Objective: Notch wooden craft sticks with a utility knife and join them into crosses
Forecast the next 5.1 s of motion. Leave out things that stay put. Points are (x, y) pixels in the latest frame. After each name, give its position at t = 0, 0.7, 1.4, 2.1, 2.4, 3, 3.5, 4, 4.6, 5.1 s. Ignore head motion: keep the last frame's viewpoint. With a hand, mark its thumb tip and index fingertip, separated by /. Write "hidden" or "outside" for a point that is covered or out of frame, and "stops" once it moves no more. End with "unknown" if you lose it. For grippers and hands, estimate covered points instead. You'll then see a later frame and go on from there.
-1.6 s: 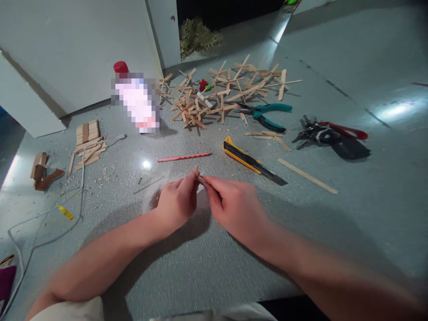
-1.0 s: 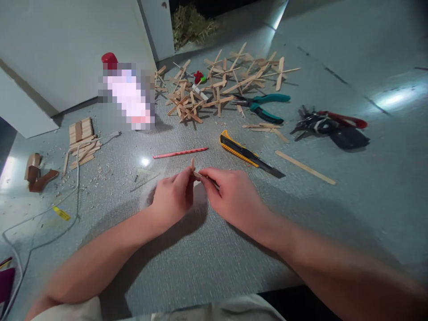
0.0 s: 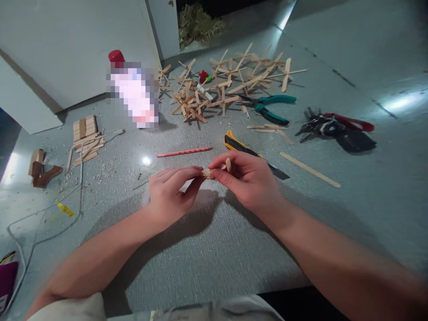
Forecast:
notched wooden craft stick: (206, 173) (208, 180) (212, 179) (203, 185) (204, 182) (208, 178) (207, 177) (208, 176) (208, 178) (204, 175)
pale wooden craft stick: (228, 166) (224, 169) (229, 165) (228, 165) (224, 162) (225, 164) (226, 165) (231, 168) (234, 170) (233, 175)
left hand: (201, 178)/(204, 177) (205, 184)/(207, 190) (207, 185)/(211, 187) (175, 158)/(180, 159) (118, 159)/(121, 164) (202, 192)/(211, 188) (209, 192)/(205, 188) (203, 183)/(204, 183) (200, 177)/(201, 179) (195, 170)/(197, 173)
right hand: (207, 171)/(210, 172) (208, 177)/(209, 179) (210, 173)/(214, 176) (211, 173)/(214, 176) (210, 173)/(213, 175) (207, 174)/(208, 176) (209, 174)/(210, 178) (208, 177)/(212, 180) (208, 179)/(216, 184) (206, 182)/(210, 183)

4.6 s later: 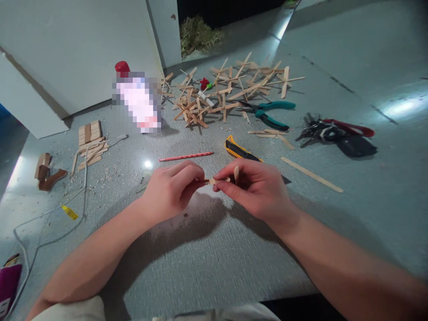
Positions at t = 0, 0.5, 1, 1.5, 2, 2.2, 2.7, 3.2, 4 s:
notched wooden craft stick: (210, 182) (206, 179) (197, 167) (200, 178) (200, 165) (202, 166) (203, 167) stops
pale wooden craft stick: (236, 175) (235, 180) (230, 195) (241, 187) (216, 172) (211, 177) (210, 177) (210, 181) (212, 180)
left hand: (203, 181)/(203, 184) (198, 175)/(200, 177) (186, 172)/(191, 175) (183, 173)/(186, 171) (202, 176)/(204, 166) (205, 178)/(206, 170) (206, 181)/(206, 170) (202, 182)/(206, 178) (204, 182)/(207, 175)
right hand: (211, 184)/(218, 188) (208, 186)/(212, 187) (208, 193)/(204, 193) (214, 189)/(216, 188) (217, 178)/(215, 173) (212, 184)/(207, 178) (213, 181)/(202, 175) (212, 184)/(202, 185) (208, 182)/(203, 183)

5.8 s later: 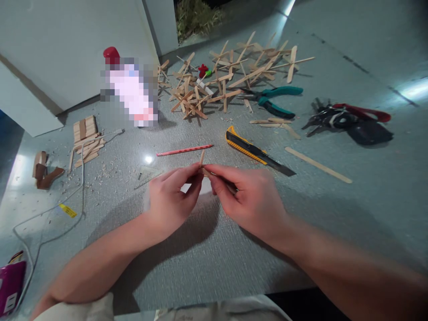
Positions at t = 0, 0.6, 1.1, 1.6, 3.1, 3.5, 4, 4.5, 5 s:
notched wooden craft stick: (201, 163) (203, 165) (209, 174) (209, 173) (202, 161) (201, 165) (204, 161) (199, 161) (195, 168)
pale wooden craft stick: (210, 175) (211, 176) (230, 169) (236, 173) (215, 213) (213, 221) (239, 207) (247, 193) (240, 202)
left hand: (198, 177)/(203, 167) (197, 176)/(203, 171) (198, 187)/(196, 194) (199, 176)/(204, 175) (204, 180)/(204, 179) (199, 182)/(203, 182) (188, 171)/(186, 167) (196, 177)/(199, 178) (197, 182)/(196, 191)
right hand: (210, 177)/(198, 174) (209, 178)/(203, 183) (209, 174)/(214, 166) (213, 175)/(214, 173) (209, 197)/(200, 199) (209, 207)/(197, 207) (215, 194)/(213, 194) (217, 191)/(216, 189) (215, 194)/(213, 196)

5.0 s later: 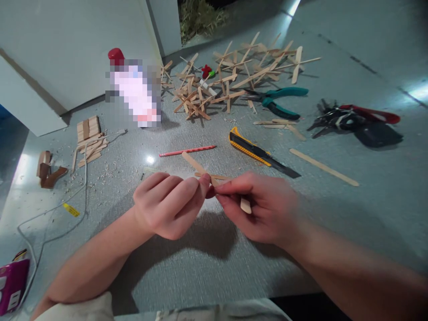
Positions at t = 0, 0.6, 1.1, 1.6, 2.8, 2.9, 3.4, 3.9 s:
pale wooden craft stick: (245, 204) (229, 204) (226, 203) (226, 203) (236, 210) (237, 208) (231, 215) (236, 205)
left hand: (201, 183)/(200, 192) (203, 189)/(200, 200) (202, 188)/(200, 199) (202, 185)/(196, 200) (207, 185)/(213, 187) (207, 185)/(209, 185) (203, 183)/(206, 185) (205, 183)/(203, 182)
right hand: (219, 196)/(217, 198) (216, 196)/(215, 201) (217, 194)/(213, 199) (216, 195)/(213, 199) (214, 194)/(212, 197) (214, 193)/(213, 196) (211, 198)/(208, 200) (214, 191)/(212, 186)

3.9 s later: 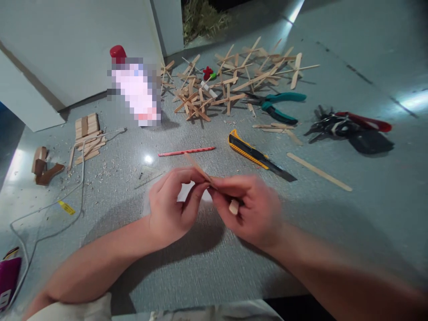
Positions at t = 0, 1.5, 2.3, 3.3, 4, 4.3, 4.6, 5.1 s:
notched wooden craft stick: (204, 176) (219, 186) (230, 176) (214, 166) (208, 172) (205, 172) (209, 162) (200, 165)
pale wooden craft stick: (235, 206) (246, 198) (245, 181) (243, 174) (242, 179) (244, 176) (248, 171) (241, 177)
left hand: (204, 184)/(203, 183) (201, 199)/(214, 194) (205, 189)/(214, 191) (212, 188)/(209, 186) (213, 188)/(206, 183) (213, 188)/(205, 184) (209, 181)/(203, 174) (208, 173)/(210, 169)
right hand: (214, 192)/(211, 186) (204, 197)/(220, 206) (208, 191)/(212, 187) (213, 191)/(219, 180) (203, 192)/(212, 185) (205, 186)/(213, 183) (211, 180)/(214, 175) (203, 184)/(212, 183)

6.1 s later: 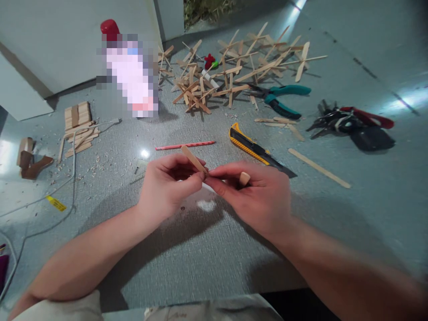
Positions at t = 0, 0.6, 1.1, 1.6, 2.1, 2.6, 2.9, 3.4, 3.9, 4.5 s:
notched wooden craft stick: (195, 161) (194, 162) (198, 160) (198, 167) (203, 202) (200, 205) stops
pale wooden craft stick: (244, 180) (242, 178) (244, 169) (230, 166) (221, 158) (213, 159) stops
yellow and black utility knife: (259, 152) (259, 152) (259, 152) (259, 152) (259, 152) (249, 149) (253, 150) (269, 193) (262, 216) (262, 217)
left hand: (206, 177)/(205, 169) (205, 175)/(202, 169) (204, 173)/(205, 163) (194, 166)/(201, 151) (189, 199)/(195, 205) (189, 204)/(194, 204) (189, 201)/(191, 203) (192, 203)/(194, 204) (191, 199)/(194, 206) (191, 199)/(193, 206)
right hand: (205, 179)/(206, 179) (204, 179)/(205, 179) (207, 173)/(210, 171) (206, 175)/(206, 175) (211, 169)/(207, 163) (234, 153)/(230, 152) (250, 155)/(254, 157) (250, 197)/(236, 188) (232, 215)/(222, 205) (234, 215)/(217, 207)

